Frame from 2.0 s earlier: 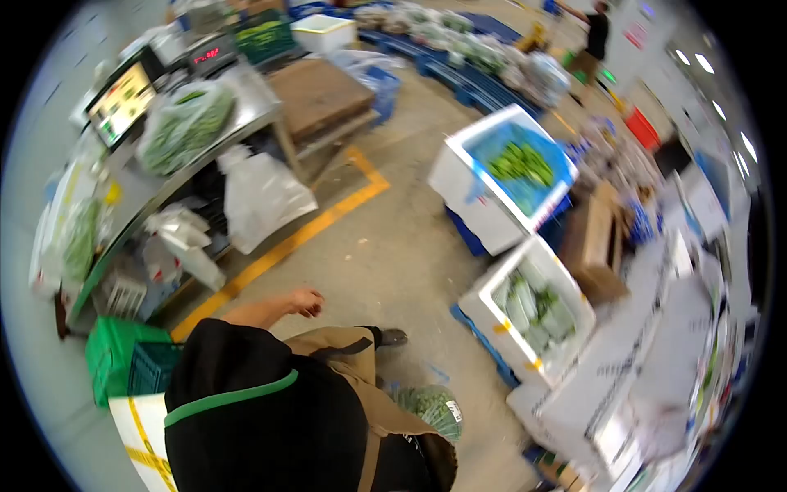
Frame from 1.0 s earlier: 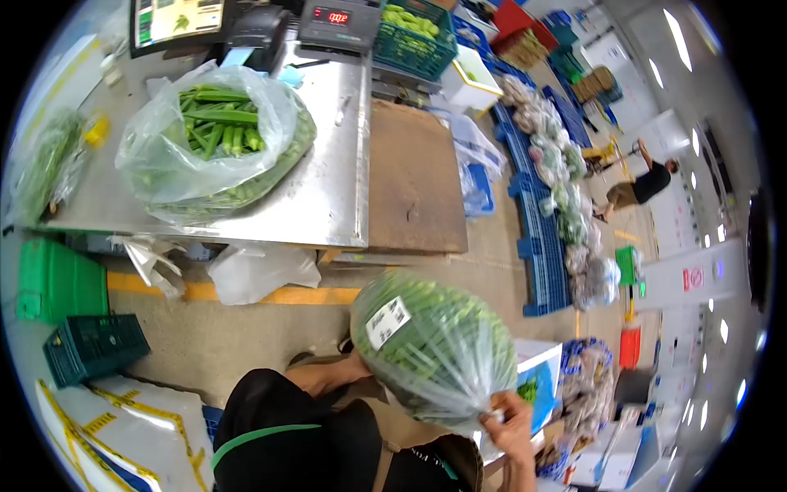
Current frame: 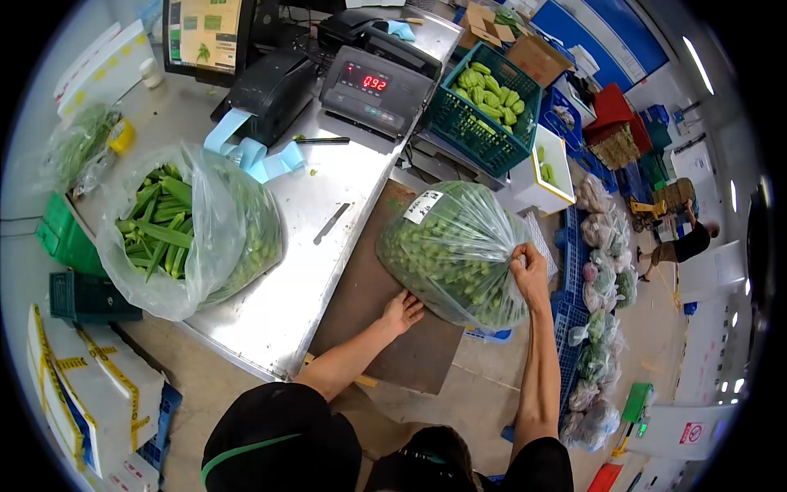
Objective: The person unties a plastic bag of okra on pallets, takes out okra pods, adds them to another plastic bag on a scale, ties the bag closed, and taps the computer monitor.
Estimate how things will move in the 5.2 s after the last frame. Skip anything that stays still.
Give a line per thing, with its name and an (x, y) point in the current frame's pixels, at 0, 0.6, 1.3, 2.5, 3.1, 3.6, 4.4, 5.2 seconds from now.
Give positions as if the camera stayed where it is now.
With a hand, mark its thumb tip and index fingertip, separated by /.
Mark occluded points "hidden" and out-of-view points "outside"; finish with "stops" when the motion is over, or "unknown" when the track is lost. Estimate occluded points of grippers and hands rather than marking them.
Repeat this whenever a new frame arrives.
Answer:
knotted clear plastic bag of okra: (455, 253) (463, 256) (448, 247) (448, 236) (444, 239) (449, 240) (430, 269) (425, 254)
white paper label with handwriting: (423, 205) (427, 207) (432, 200) (436, 189) (439, 201) (441, 193) (415, 264) (405, 237)
left hand: (404, 289)/(410, 290) (420, 239)/(403, 213) (425, 243)/(411, 223) (436, 216)/(425, 202) (428, 225)/(427, 217) (406, 184)/(409, 187) (379, 248)/(378, 256) (377, 242)/(375, 238)
right hand: (517, 260)/(517, 257) (521, 263)/(518, 247) (521, 244)/(520, 235) (439, 174)/(443, 176) (428, 183)/(438, 187) (493, 206)/(499, 200) (481, 249)/(481, 235) (463, 231)/(467, 212)

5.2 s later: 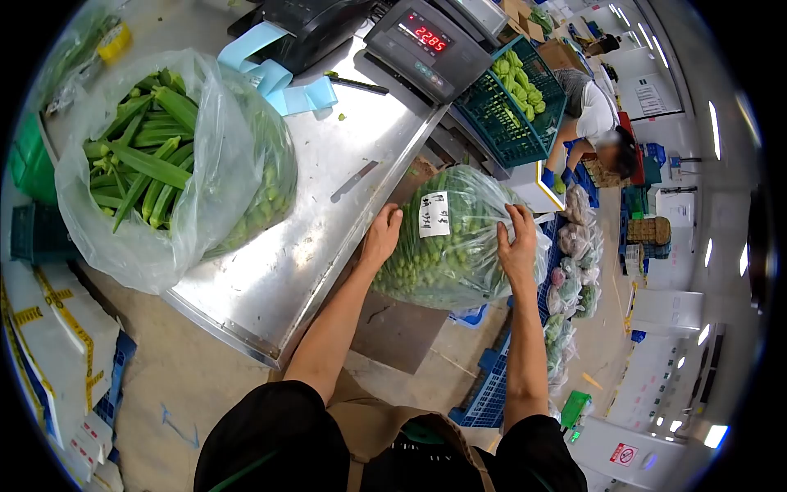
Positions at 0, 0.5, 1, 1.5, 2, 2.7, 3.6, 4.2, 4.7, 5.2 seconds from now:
knotted clear plastic bag of okra: (453, 237) (457, 224) (461, 234) (476, 298) (481, 272) (481, 269) (465, 260) (465, 280) (464, 270) (468, 278)
white paper label with handwriting: (434, 214) (435, 184) (431, 213) (428, 299) (437, 243) (437, 241) (431, 241) (424, 279) (430, 262) (427, 275)
left hand: (399, 212)/(394, 205) (417, 216)/(410, 199) (409, 232)/(407, 222) (429, 295)/(431, 268) (447, 225)/(440, 218) (436, 209)/(432, 207) (434, 212)/(430, 209) (437, 248)/(434, 237) (434, 248)/(442, 234) (435, 258)/(439, 249)
right hand: (501, 224)/(510, 206) (510, 214)/(520, 204) (519, 262)/(517, 249) (493, 359)/(496, 349) (521, 301)/(525, 288) (451, 254)/(456, 236) (441, 222)/(448, 216) (438, 272)/(445, 267) (447, 260)/(451, 250) (422, 311)/(427, 301)

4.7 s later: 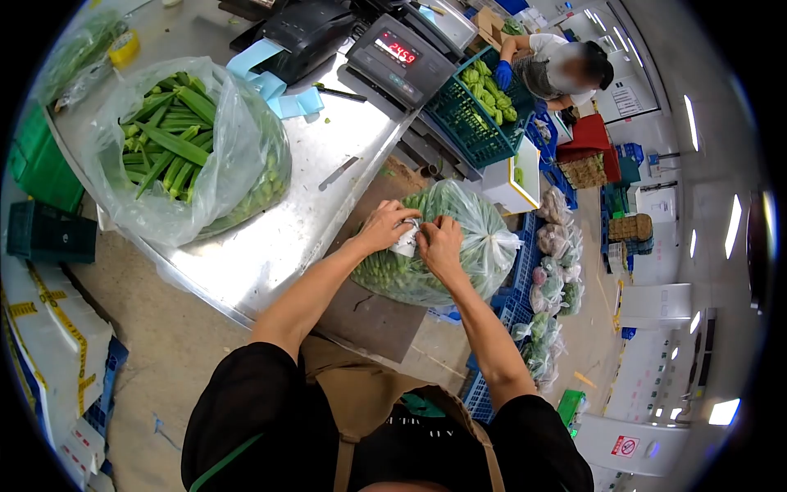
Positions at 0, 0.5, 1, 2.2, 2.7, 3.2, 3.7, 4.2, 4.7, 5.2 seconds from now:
white paper label with handwriting: (406, 239) (404, 250) (407, 234) (400, 242) (398, 240) (398, 246) (399, 241) (393, 250) (398, 244) (393, 251)
left hand: (409, 226)/(415, 214) (410, 235)/(414, 227) (410, 214)/(409, 211) (410, 222)/(402, 219) (410, 213)/(400, 215) (413, 216)/(404, 216) (416, 224)/(404, 211) (404, 240)/(408, 226) stops
right hand: (420, 236)/(424, 227) (401, 283)/(406, 274) (413, 236)/(413, 217) (413, 230)/(411, 234) (397, 229)/(408, 225) (401, 237)/(406, 239) (412, 247)/(413, 242) (406, 251)/(402, 241) (411, 249)/(413, 245) (404, 250)/(407, 250)

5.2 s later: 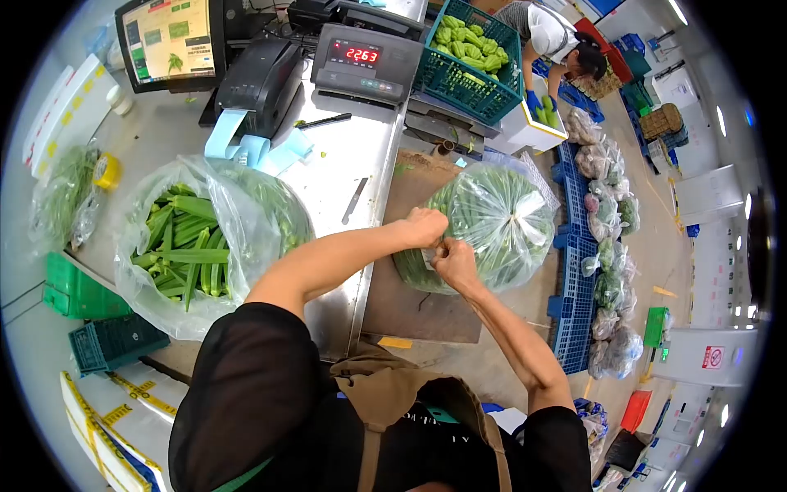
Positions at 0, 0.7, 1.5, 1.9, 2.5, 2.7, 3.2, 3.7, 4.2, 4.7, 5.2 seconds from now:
knotted clear plastic bag of okra: (477, 228) (477, 219) (474, 219) (470, 218) (476, 221) (465, 201) (465, 201) (465, 201) (465, 201) (458, 190) (462, 190)
white paper label with handwriting: (430, 257) (428, 239) (435, 206) (494, 174) (498, 283) (474, 312) (478, 428) (504, 400) hidden hidden hidden
left hand: (435, 240)/(432, 229) (423, 205)/(419, 203) (417, 205)/(415, 203) (435, 206)/(430, 185) (426, 194)/(420, 190) (427, 191)/(422, 186) (404, 225)/(402, 216) (457, 310)/(456, 300) (436, 262)/(426, 248) (440, 165)/(420, 155) (258, 341)/(229, 334)
right hand: (439, 255)/(442, 254) (433, 212)/(437, 216) (442, 196)/(447, 200) (505, 180)/(503, 172) (502, 269)/(501, 268) (485, 309)/(486, 304) (481, 435)/(486, 432) (507, 405)/(507, 402) (550, 268)/(563, 260) (472, 218)/(480, 198) (368, 252)/(374, 220)

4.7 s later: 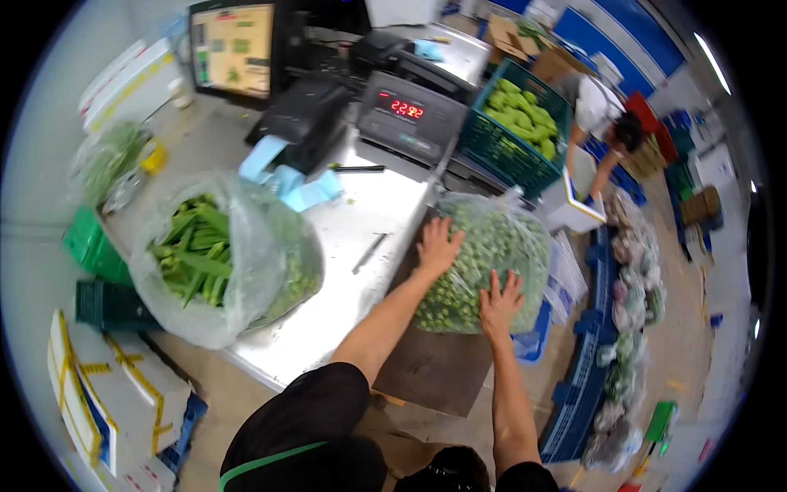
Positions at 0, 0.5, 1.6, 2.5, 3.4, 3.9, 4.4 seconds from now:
open plastic bag of okra: (225, 258) (225, 258) (126, 317) (463, 381) (451, 377) stops
left hand: (463, 235)/(446, 220) (233, 357)/(209, 342) unknown
right hand: (485, 293)/(496, 275) (361, 308)/(372, 278) (103, 357)/(144, 395) (540, 413)/(532, 430) (511, 431)/(518, 433) (414, 461)/(422, 470) (304, 398)/(317, 412)

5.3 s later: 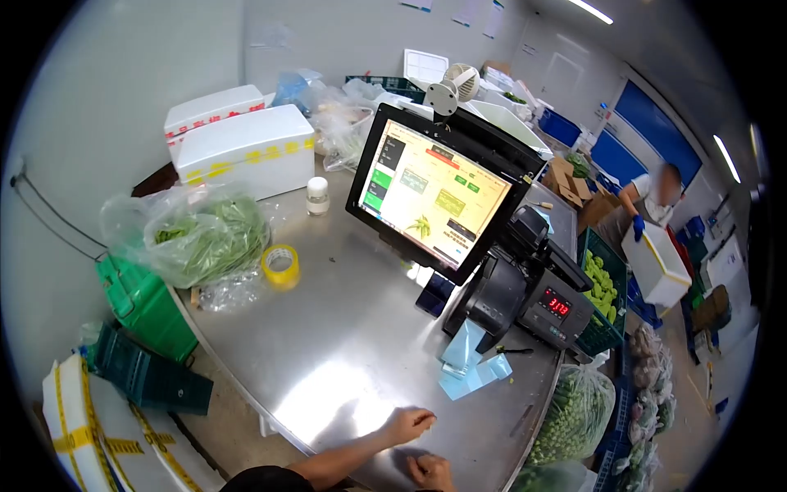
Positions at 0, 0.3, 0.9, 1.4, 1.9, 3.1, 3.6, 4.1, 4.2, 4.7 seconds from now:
left hand: (432, 419)/(431, 417) (367, 328)/(366, 331) (366, 324)/(366, 328) (400, 396)/(396, 400) outside unknown
right hand: (410, 463)/(407, 455) (382, 452)/(381, 444) (394, 442)/(400, 459) outside unknown

